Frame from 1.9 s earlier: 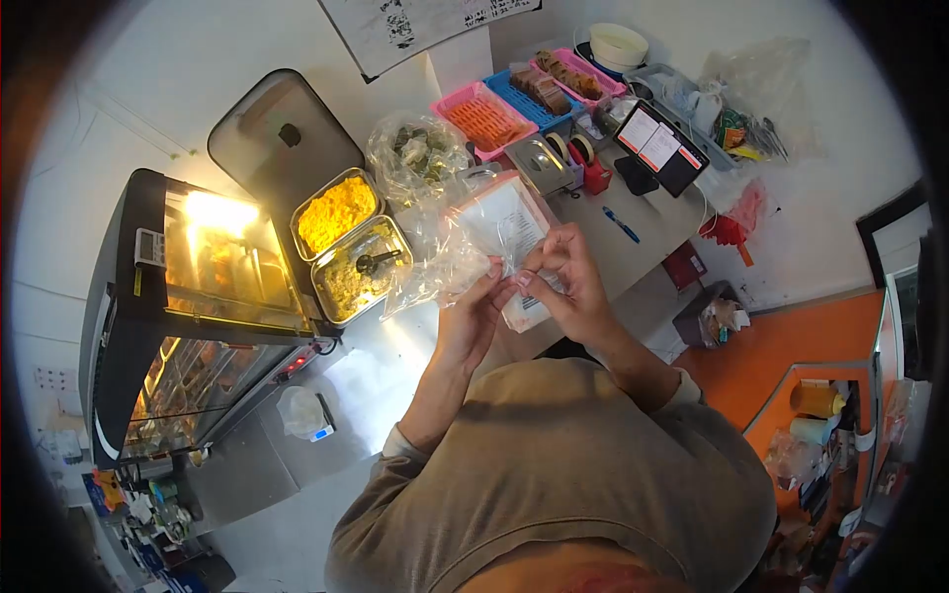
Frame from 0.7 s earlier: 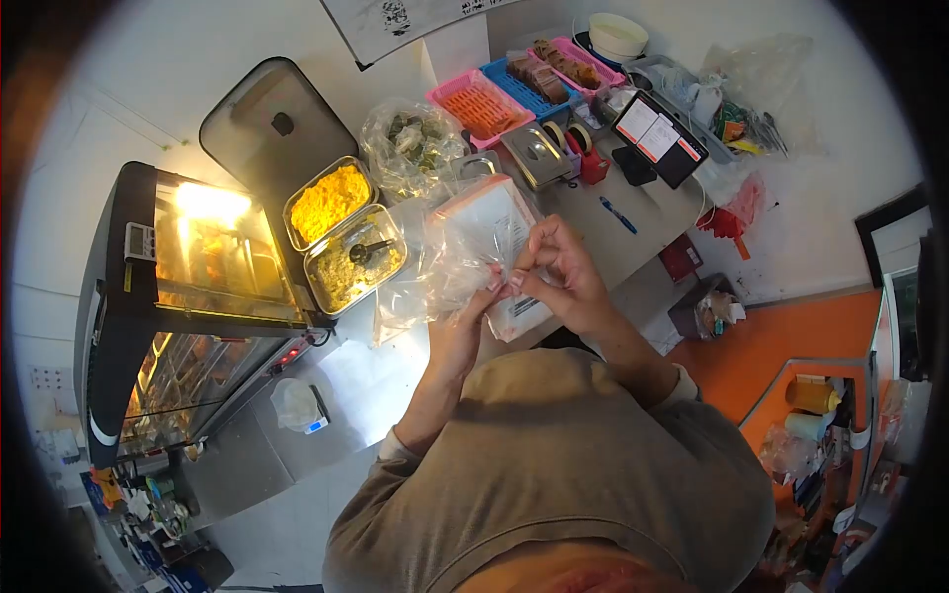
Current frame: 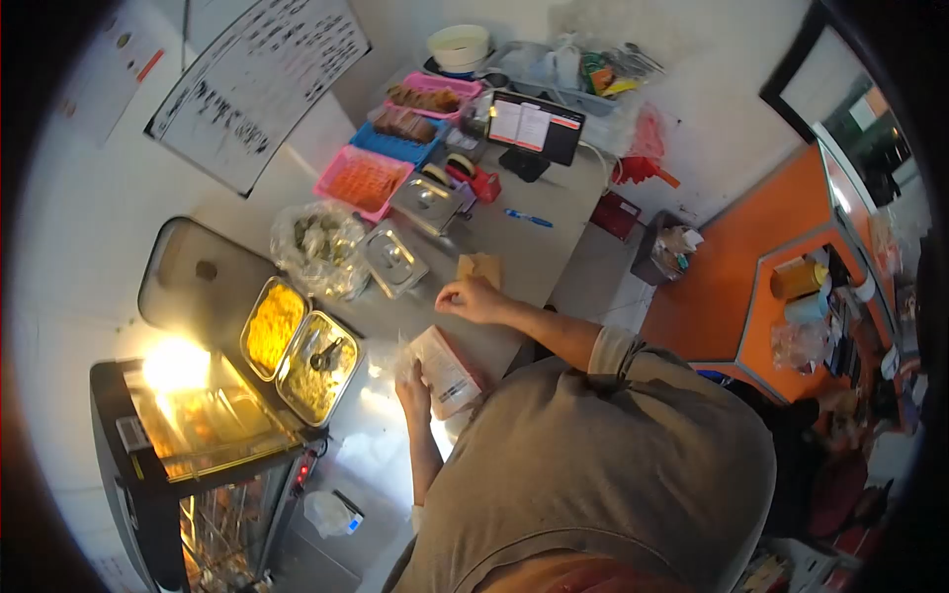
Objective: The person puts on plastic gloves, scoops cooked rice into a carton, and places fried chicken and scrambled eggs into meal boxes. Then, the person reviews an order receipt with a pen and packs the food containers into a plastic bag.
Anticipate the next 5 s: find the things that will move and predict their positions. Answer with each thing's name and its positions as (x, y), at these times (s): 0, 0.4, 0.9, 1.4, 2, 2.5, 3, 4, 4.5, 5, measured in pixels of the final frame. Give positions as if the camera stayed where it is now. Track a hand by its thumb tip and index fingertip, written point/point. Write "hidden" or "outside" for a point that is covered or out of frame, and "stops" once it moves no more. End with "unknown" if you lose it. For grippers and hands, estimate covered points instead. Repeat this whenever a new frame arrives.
clear plastic carrier bag: hidden hidden hidden hidden (696, 76) (695, 218) (690, 259) (671, 343) (653, 362) (539, 354)
left hand: (417, 360)/(418, 362) (431, 327)/(389, 339) (593, 149)/(577, 120) (605, 143)/(590, 116) (605, 152)/(601, 135) (652, 212)/(657, 218) (672, 268)/(671, 265) (628, 313)/(629, 299) (614, 382)/(616, 387) (485, 389)/(490, 381)
right hand: (442, 306)/(444, 301) (614, 132)/(614, 132) (626, 105)/(625, 102) (629, 101)/(628, 100) (716, 89)/(726, 91) (763, 193)/(766, 185) (739, 246)/(741, 238) (720, 302)/(717, 292) (689, 341)/(676, 341) (552, 270)/(532, 254)

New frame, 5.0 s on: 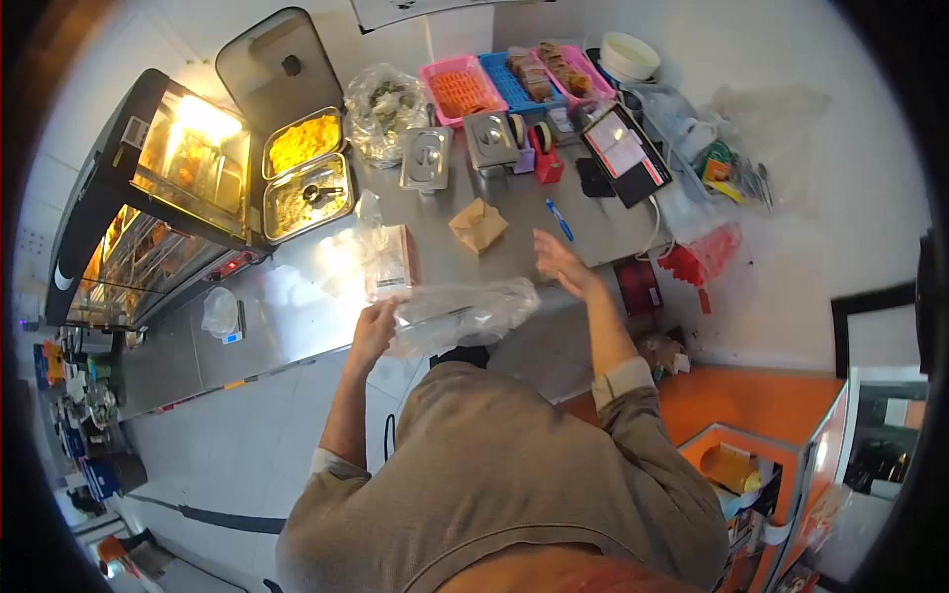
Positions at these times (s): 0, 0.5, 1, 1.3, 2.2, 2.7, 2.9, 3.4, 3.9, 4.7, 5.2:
clear plastic carrier bag: (463, 314) (447, 244) (509, 221) (524, 221) (523, 230) (509, 222) (505, 224) (501, 217) (509, 193) (488, 202) (546, 154)
brown paper-wrapped food packet: (477, 227) (536, 215) (504, 223) (510, 227) (504, 234) (504, 234) (504, 234) (504, 234) (504, 234) (491, 234) (563, 186)
small sauce sachet: hidden hidden hidden hidden (587, 71) (484, 262) hidden hidden hidden hidden hidden
left hand: (397, 301)/(409, 301) (399, 226)/(416, 229) (451, 212)/(468, 211) (471, 230)/(480, 227) (484, 242)/(474, 249) (480, 240)/(473, 245) (481, 240)/(468, 240) (473, 243)/(453, 238) (461, 204)/(449, 181) (493, 222)/(480, 195) (511, 117)/(529, 124)
right hand: (535, 264)/(532, 240) (522, 229)/(541, 191) (506, 235)/(505, 198) (505, 241)/(507, 206) (584, 75)/(585, 73) (486, 260)/(483, 265) (487, 264)/(486, 265) (517, 205)/(516, 198) (550, 161)/(559, 152) (495, 223)/(488, 202) (590, 189)/(592, 150)

